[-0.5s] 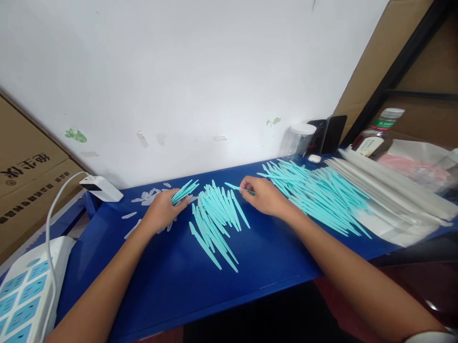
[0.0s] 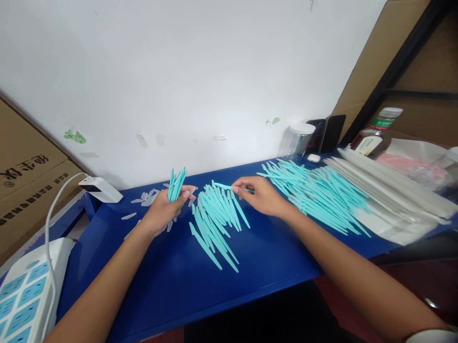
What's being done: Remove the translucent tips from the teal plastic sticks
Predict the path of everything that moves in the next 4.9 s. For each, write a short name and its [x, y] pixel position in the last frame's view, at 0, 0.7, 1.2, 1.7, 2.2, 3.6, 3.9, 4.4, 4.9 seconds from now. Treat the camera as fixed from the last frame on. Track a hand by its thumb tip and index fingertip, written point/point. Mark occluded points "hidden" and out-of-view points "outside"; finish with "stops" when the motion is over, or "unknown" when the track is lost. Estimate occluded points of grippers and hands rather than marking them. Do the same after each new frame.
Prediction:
bunch of teal plastic sticks: [175, 188] [177, 186] [175, 187] [180, 191] [179, 190] [173, 188] [183, 194] [180, 190] [180, 189]
teal plastic stick: [233, 189] [232, 191] [226, 194] [228, 196] [226, 196] hidden hidden hidden hidden
teal plastic stick: [241, 211] [241, 211] [241, 211] [241, 211] [241, 211] [240, 211] [239, 199] [232, 190] [229, 194]
translucent plastic tip: [195, 189] [203, 192] [202, 195] [207, 194] [203, 195] hidden hidden hidden hidden
translucent plastic tip: hidden hidden hidden hidden hidden hidden [193, 200] [201, 197] [204, 199]
left hand: [192, 192]/[193, 192] [193, 188]/[192, 196] [196, 192]/[197, 191] [202, 199]/[203, 193] [198, 195]/[200, 200] [187, 197]/[179, 198] [192, 202]/[186, 207] [199, 199]/[196, 199] [202, 199]/[199, 198]
right hand: [234, 188]/[233, 193] [232, 191]/[232, 198] [230, 193]/[230, 201] [231, 195]/[235, 206] [231, 195]/[230, 204] [236, 207]/[242, 204] [245, 204]/[248, 206] [232, 189]/[231, 193] [230, 192]/[229, 196]

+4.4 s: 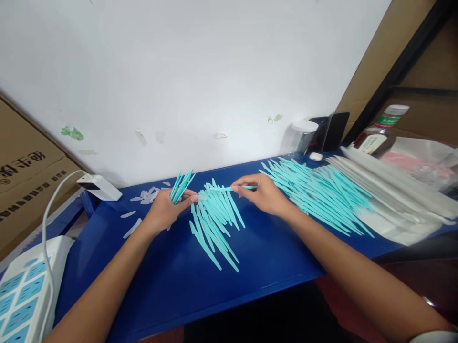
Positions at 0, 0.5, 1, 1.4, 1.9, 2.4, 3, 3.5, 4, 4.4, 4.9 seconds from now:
bunch of teal plastic sticks: [180, 189] [179, 188] [183, 189] [165, 184] [174, 193] [181, 192] [179, 188] [180, 188] [181, 187] [181, 192] [165, 195]
teal plastic stick: [233, 189] [230, 193] [227, 197] [268, 165] hidden hidden hidden hidden hidden hidden hidden
teal plastic stick: hidden hidden hidden [236, 209] [236, 209] [239, 186] [230, 193] [229, 193] [234, 183] hidden hidden
translucent plastic tip: [201, 195] [204, 197] [211, 201] [254, 163] hidden hidden hidden hidden hidden hidden hidden
translucent plastic tip: hidden hidden hidden hidden hidden hidden [203, 198] [204, 198] [214, 185] hidden hidden
left hand: [199, 197]/[196, 198] [202, 198]/[199, 197] [206, 202]/[203, 200] [179, 191]/[175, 192] [181, 203]/[174, 206] [187, 198]/[182, 203] [198, 200]/[197, 199] [199, 200]/[197, 198] [200, 196]/[197, 194] [192, 205]/[192, 202] [173, 213]/[169, 210]
right hand: [233, 188]/[232, 191] [231, 191]/[229, 195] [225, 197]/[223, 202] [268, 167]/[266, 169] [233, 206]/[239, 203] [244, 192]/[245, 193] [231, 191]/[229, 197] [230, 191]/[230, 196] [241, 181]/[238, 184] [288, 163]/[286, 164] [234, 208]/[239, 207]

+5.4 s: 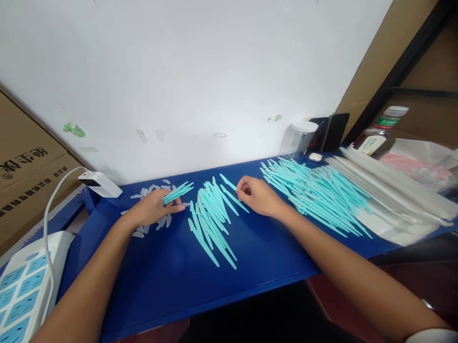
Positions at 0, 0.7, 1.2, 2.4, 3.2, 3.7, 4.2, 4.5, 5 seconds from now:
bunch of teal plastic sticks: [176, 193] [180, 186] [172, 183] [182, 188] [179, 185] [176, 185] [171, 184] [173, 185] [177, 185]
teal plastic stick: [235, 188] [225, 194] [259, 169] hidden hidden hidden hidden hidden hidden
teal plastic stick: [235, 200] [235, 200] [235, 200] [231, 190] [227, 192] [224, 195] [265, 179] stops
translucent plastic tip: [186, 205] [203, 199] [246, 168] hidden hidden hidden hidden hidden hidden
translucent plastic tip: hidden hidden hidden [192, 194] [201, 195] [204, 197] [253, 175] hidden hidden
left hand: [186, 207]/[180, 210] [200, 201]/[197, 199] [180, 187]/[175, 195] [191, 195]/[187, 198] [198, 195]/[196, 196] [199, 194]/[197, 193] [176, 191]/[172, 193] [180, 194]/[177, 195] [185, 190]/[187, 190]
right hand: [239, 193]/[239, 194] [226, 193]/[225, 197] [261, 169]/[260, 171] [236, 190]/[237, 193] [230, 190]/[231, 194] [228, 191]/[229, 195] [260, 176]/[262, 178] [232, 203]/[236, 201] [238, 199]/[238, 200]

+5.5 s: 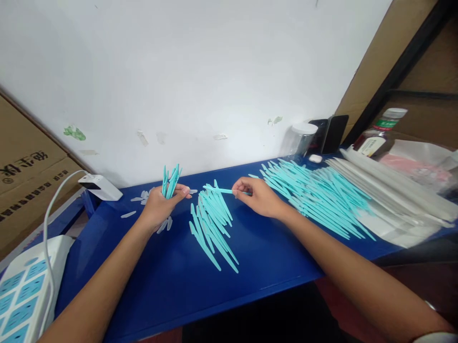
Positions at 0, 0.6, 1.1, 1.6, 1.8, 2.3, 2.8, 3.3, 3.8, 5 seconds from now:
bunch of teal plastic sticks: [170, 184] [172, 186] [167, 182] [163, 188] [166, 189] [175, 188] [177, 188] [155, 179] [163, 188] [180, 189]
teal plastic stick: hidden hidden hidden [224, 201] [224, 202] [230, 189] [223, 196] [264, 179] hidden hidden
translucent plastic tip: [193, 191] [200, 193] [215, 180] hidden hidden hidden hidden hidden hidden hidden
left hand: [190, 189]/[188, 191] [196, 195]/[193, 191] [185, 187]/[185, 188] [170, 200]/[163, 201] [172, 200]/[165, 203] [191, 196]/[190, 196] [198, 200]/[196, 198] [165, 186]/[161, 189] [161, 200]/[162, 197] [193, 198]/[192, 200]
right hand: [235, 193]/[234, 195] [233, 194]/[232, 197] [242, 187]/[238, 189] [244, 185]/[247, 188] [225, 205]/[230, 200] [237, 190]/[236, 193] [228, 194]/[228, 199] [264, 176]/[263, 180] [232, 198]/[235, 199] [232, 190]/[233, 193]

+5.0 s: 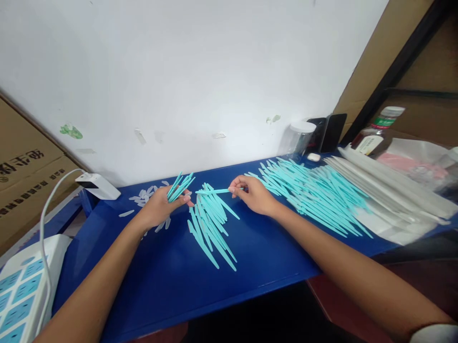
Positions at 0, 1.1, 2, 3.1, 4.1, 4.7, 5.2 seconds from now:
bunch of teal plastic sticks: [179, 188] [160, 188] [169, 193] [167, 182] [162, 189] [178, 194] [169, 183]
teal plastic stick: [223, 191] [270, 177] hidden hidden hidden hidden hidden
teal plastic stick: [228, 208] [228, 208] [235, 196] [221, 193] [271, 177] hidden hidden
teal plastic stick: hidden hidden hidden hidden [220, 204] [227, 196] [224, 182]
translucent plastic tip: hidden hidden [176, 200] [193, 190] hidden hidden hidden
left hand: [191, 197]/[190, 199] [173, 200]/[166, 200] [178, 204]/[170, 209] [190, 187]/[190, 191] [173, 207]/[165, 206] [186, 204]/[179, 208] [188, 192]/[188, 189]
right hand: [230, 188]/[231, 192] [264, 174]/[266, 177] [240, 202]/[242, 204] [227, 196]/[229, 198] [268, 173]/[270, 176] [232, 203]/[234, 202] [230, 181]/[231, 184]

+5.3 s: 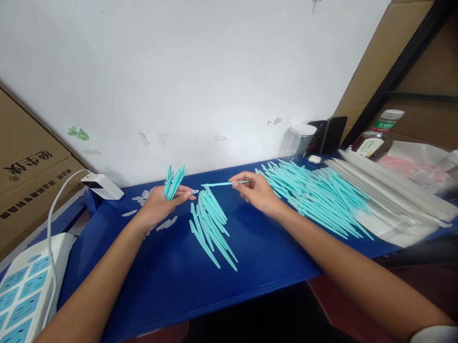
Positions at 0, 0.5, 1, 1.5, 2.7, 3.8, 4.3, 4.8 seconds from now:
bunch of teal plastic sticks: [172, 184] [176, 185] [178, 187] [177, 186] [179, 199] [177, 186] [180, 189] [176, 186]
translucent plastic tip: hidden hidden hidden hidden hidden [195, 192] [201, 196] [207, 188]
left hand: [193, 194]/[192, 192] [195, 196]/[195, 196] [197, 197]/[198, 199] [197, 197]/[198, 197] [185, 216]/[179, 216] [193, 195]/[192, 198] [197, 200]/[197, 204] [194, 194]/[193, 197]
right hand: [231, 182]/[231, 184] [230, 184]/[229, 182] [228, 188]/[225, 186] [230, 186]/[227, 185] [217, 211]/[224, 206] [232, 188]/[232, 195] [230, 191]/[231, 198] [236, 186]/[236, 191]

